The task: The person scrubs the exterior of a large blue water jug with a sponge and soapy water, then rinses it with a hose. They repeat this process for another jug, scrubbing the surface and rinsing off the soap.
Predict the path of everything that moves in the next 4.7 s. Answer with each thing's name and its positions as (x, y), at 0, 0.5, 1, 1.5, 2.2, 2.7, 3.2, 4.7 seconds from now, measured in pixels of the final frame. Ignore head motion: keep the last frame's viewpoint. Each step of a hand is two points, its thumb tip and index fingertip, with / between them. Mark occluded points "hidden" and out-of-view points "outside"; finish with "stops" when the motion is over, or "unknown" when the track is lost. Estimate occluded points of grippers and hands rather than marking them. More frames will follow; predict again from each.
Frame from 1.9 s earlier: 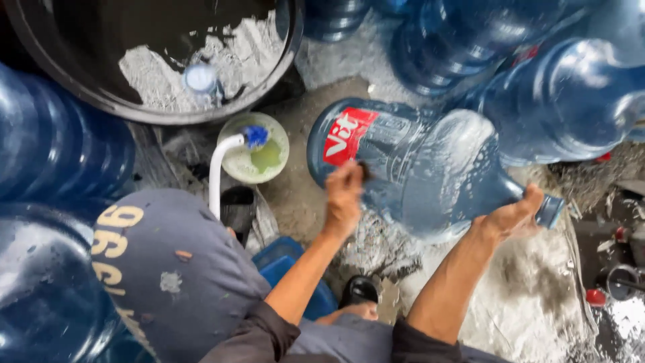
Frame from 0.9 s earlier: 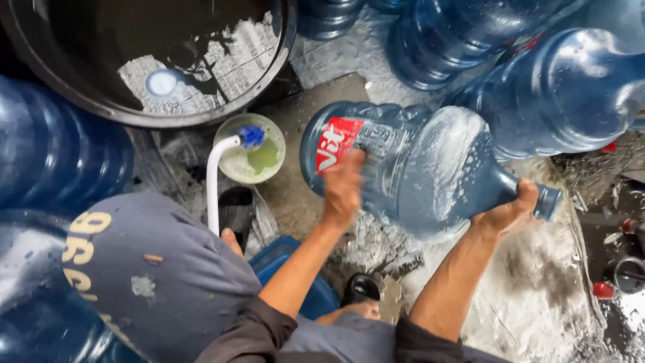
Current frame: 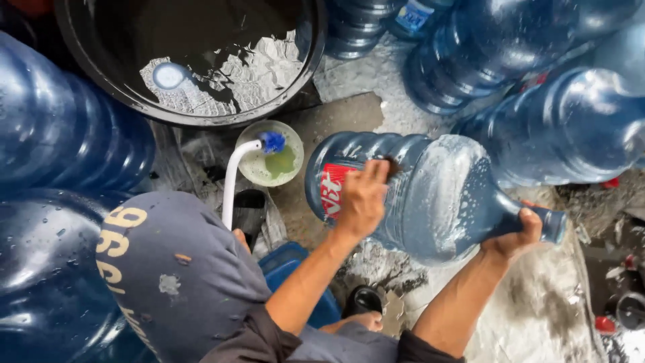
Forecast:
blue water jug with red Vit label: (421, 196) (431, 207) (431, 198) (428, 206) (436, 191) (438, 201) (430, 203) (430, 189)
scrubbing sponge with dark pad: (386, 168) (334, 166) (309, 167) (340, 166) (395, 164) (385, 172) (373, 163) (373, 174)
left hand: (370, 184)/(376, 164) (342, 181)/(341, 163) (302, 163)/(309, 160) (284, 158)/(280, 151) (401, 175)/(396, 146) (396, 176)/(391, 152) (382, 163)/(383, 150) (388, 180)/(382, 164)
right hand: (528, 213)/(533, 206) (541, 222)/(548, 207) (551, 221)/(553, 224) (536, 222)/(542, 205) (542, 197)/(539, 195) (546, 207)/(544, 202) (537, 208)/(536, 206) (537, 204)/(550, 204)

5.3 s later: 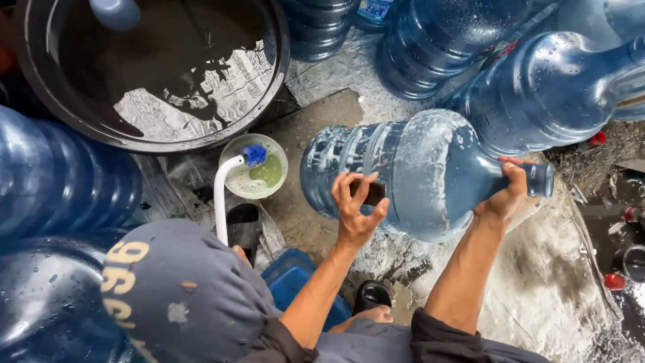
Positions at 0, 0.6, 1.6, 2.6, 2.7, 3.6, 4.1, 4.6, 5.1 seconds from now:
blue water jug with red Vit label: (411, 175) (414, 193) (424, 199) (425, 179) (424, 175) (417, 181) (414, 175) (412, 172) (409, 193)
scrubbing sponge with dark pad: (369, 192) (354, 147) (321, 184) (337, 195) (350, 218) (364, 175) (380, 217) (388, 199) (393, 128)
left hand: (383, 191)/(377, 176) (367, 154)/(356, 140) (325, 186)/(314, 173) (349, 198)/(331, 174) (358, 219)/(339, 197) (369, 176)/(355, 151) (390, 212)/(370, 185) (394, 199)/(382, 169) (396, 143)/(395, 129)
right hand: (507, 169)/(519, 166) (516, 197)/(525, 189) (538, 200)/(532, 196) (530, 168)/(524, 171) (530, 172)/(529, 174) (513, 174)/(510, 174) (510, 163)/(514, 165) (499, 159)/(510, 161) (502, 178)/(521, 174)

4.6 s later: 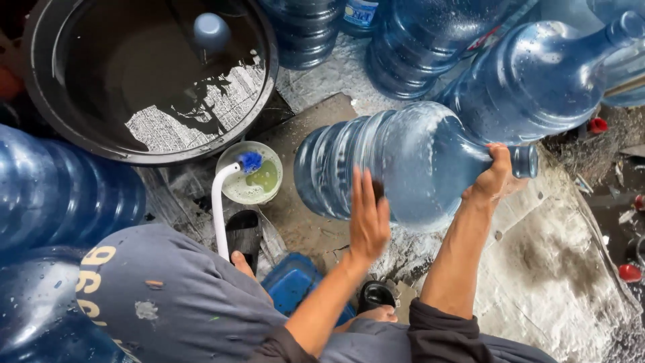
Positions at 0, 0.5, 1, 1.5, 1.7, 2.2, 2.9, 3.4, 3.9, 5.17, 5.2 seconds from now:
blue water jug with red Vit label: (403, 166) (398, 186) (397, 189) (412, 190) (403, 190) (409, 170) (396, 185) (396, 176) (394, 178) (391, 183) (389, 183)
scrubbing sponge with dark pad: (376, 192) (381, 124) (369, 124) (344, 173) (355, 127) (334, 182) (340, 130) (325, 166) (343, 155) (372, 130) (370, 119)
left hand: (381, 191)/(369, 162) (385, 138)/(384, 125) (371, 133)/(369, 124) (351, 177)/(339, 154) (356, 137)/(354, 126) (337, 190)/(326, 170) (339, 134)/(340, 123) (329, 173)/(318, 151) (353, 163)/(345, 137) (380, 141)/(375, 118) (377, 128)/(374, 110)
right hand: (487, 147)/(498, 149) (488, 165)/(507, 160) (494, 181)/(511, 174) (516, 196)/(520, 194) (507, 197)/(521, 188) (515, 182)/(511, 178) (500, 174)/(493, 163) (500, 164)/(495, 164) (494, 170)/(500, 170) (491, 177)/(497, 176) (488, 175)/(499, 173)

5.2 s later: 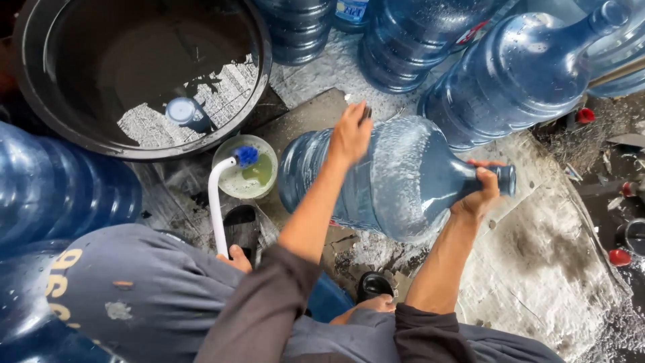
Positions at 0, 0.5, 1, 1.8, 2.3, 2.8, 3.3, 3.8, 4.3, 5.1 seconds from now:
blue water jug with red Vit label: (385, 177) (389, 176) (398, 160) (414, 157) (447, 161) (402, 159) (412, 171) (410, 181) (394, 181) (408, 158)
scrubbing sponge with dark pad: (364, 115) (374, 144) (382, 208) (265, 100) (286, 114) (305, 126) (321, 136) (330, 111) (330, 115) (355, 92)
left hand: (372, 124)/(368, 106) (380, 155)/(374, 129) (388, 213)/(379, 188) (288, 92)/(292, 74) unknown
right hand: (481, 167)/(491, 164) (487, 177)/(499, 169) (496, 156)/(495, 163) (504, 182)/(503, 193) (508, 159)/(510, 169) (493, 156)/(491, 156) (522, 173)/(516, 167) (514, 191)/(512, 193) (477, 198)/(461, 205) (370, 133)/(384, 123)

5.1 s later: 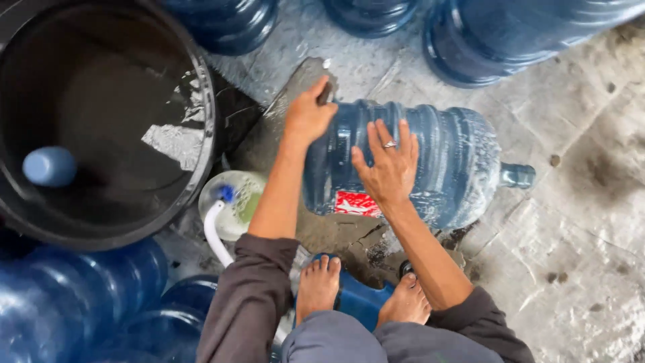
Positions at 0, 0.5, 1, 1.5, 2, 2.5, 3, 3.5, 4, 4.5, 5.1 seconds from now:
blue water jug with red Vit label: (411, 164) (418, 162) (420, 162) (419, 165) (411, 173) (405, 170) (408, 167) (406, 161) (396, 184) (377, 171) (395, 166)
scrubbing sponge with dark pad: (324, 93) (331, 103) (333, 115) (334, 126) (335, 137) (314, 130) (317, 152) (322, 191) (330, 139) (309, 172) (312, 149)
left hand: (333, 109)/(328, 79) (341, 122)/(331, 85) (361, 166)/(350, 136) (359, 148)/(345, 116) (355, 152)/(344, 128) (328, 142)/(315, 120) (332, 167)/(314, 130) (337, 197)/(321, 165) (333, 134)/(336, 136) (313, 178)/(303, 156) (323, 165)/(307, 134)
right hand: (355, 147)/(371, 125) (363, 139)/(374, 123) (370, 136)/(372, 124) (371, 144)/(372, 130) (376, 177)/(375, 161) (375, 177)/(372, 161) (373, 168)/(372, 155) (369, 153)/(367, 140) (388, 206)/(383, 190) (386, 183)/(382, 168) (391, 156)/(389, 143)

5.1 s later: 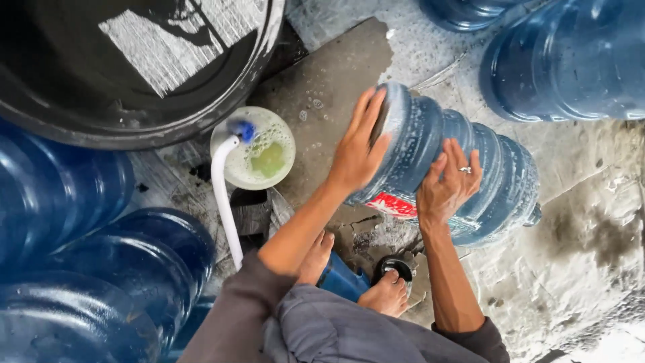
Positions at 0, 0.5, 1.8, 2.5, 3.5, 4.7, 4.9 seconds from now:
blue water jug with red Vit label: (443, 166) (461, 168) (462, 191) (443, 214) (454, 179) (432, 182) (441, 192)
scrubbing sponge with dark pad: (379, 121) (386, 151) (365, 177) (380, 109) (359, 159) (426, 181) hidden
left hand: (385, 142)/(381, 103) (398, 162)/(410, 137) (372, 190)/(375, 165) (376, 122)/(380, 111) (369, 168)/(363, 131) (415, 192)/(432, 164) (406, 160)/(409, 123)
right hand: (444, 156)/(445, 142) (447, 132)/(449, 121) (609, 268)/(598, 254) (604, 255)/(613, 249) (617, 253)/(610, 237) (612, 244)/(610, 242) (617, 247)/(600, 242)

